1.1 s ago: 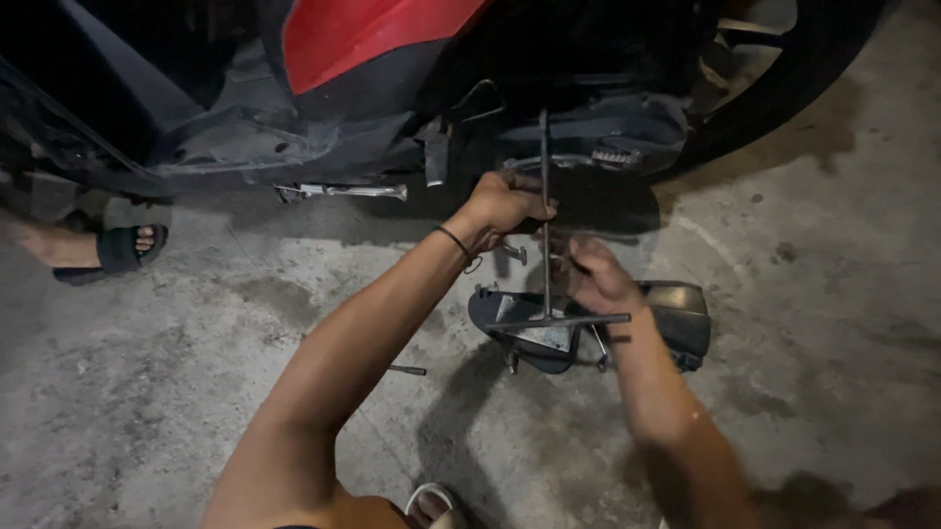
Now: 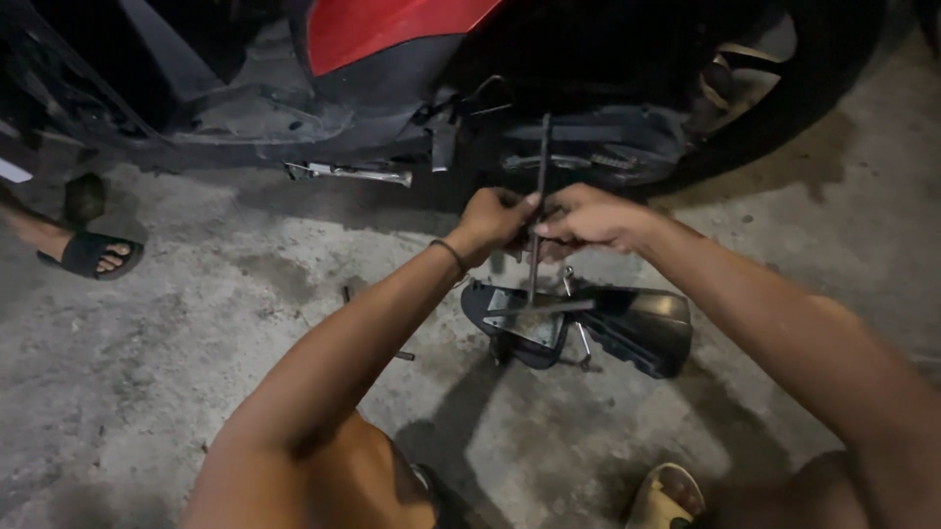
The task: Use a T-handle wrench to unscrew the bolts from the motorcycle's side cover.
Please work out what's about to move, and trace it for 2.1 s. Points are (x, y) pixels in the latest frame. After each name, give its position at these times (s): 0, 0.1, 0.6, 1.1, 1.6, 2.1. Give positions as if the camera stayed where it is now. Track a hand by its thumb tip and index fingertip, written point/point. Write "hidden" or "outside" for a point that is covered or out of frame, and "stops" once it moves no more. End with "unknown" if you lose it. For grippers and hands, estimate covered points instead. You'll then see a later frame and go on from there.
left hand: (537, 199)/(524, 205) (543, 216)/(522, 222) (549, 257)/(527, 248) (554, 257)/(543, 236) (550, 261)/(544, 238) (545, 271)/(536, 253)
right hand: (525, 238)/(528, 226) (529, 241)/(526, 233) (531, 234)/(535, 228) (529, 216)/(537, 218) (532, 189)/(547, 190) (544, 124)/(563, 121)

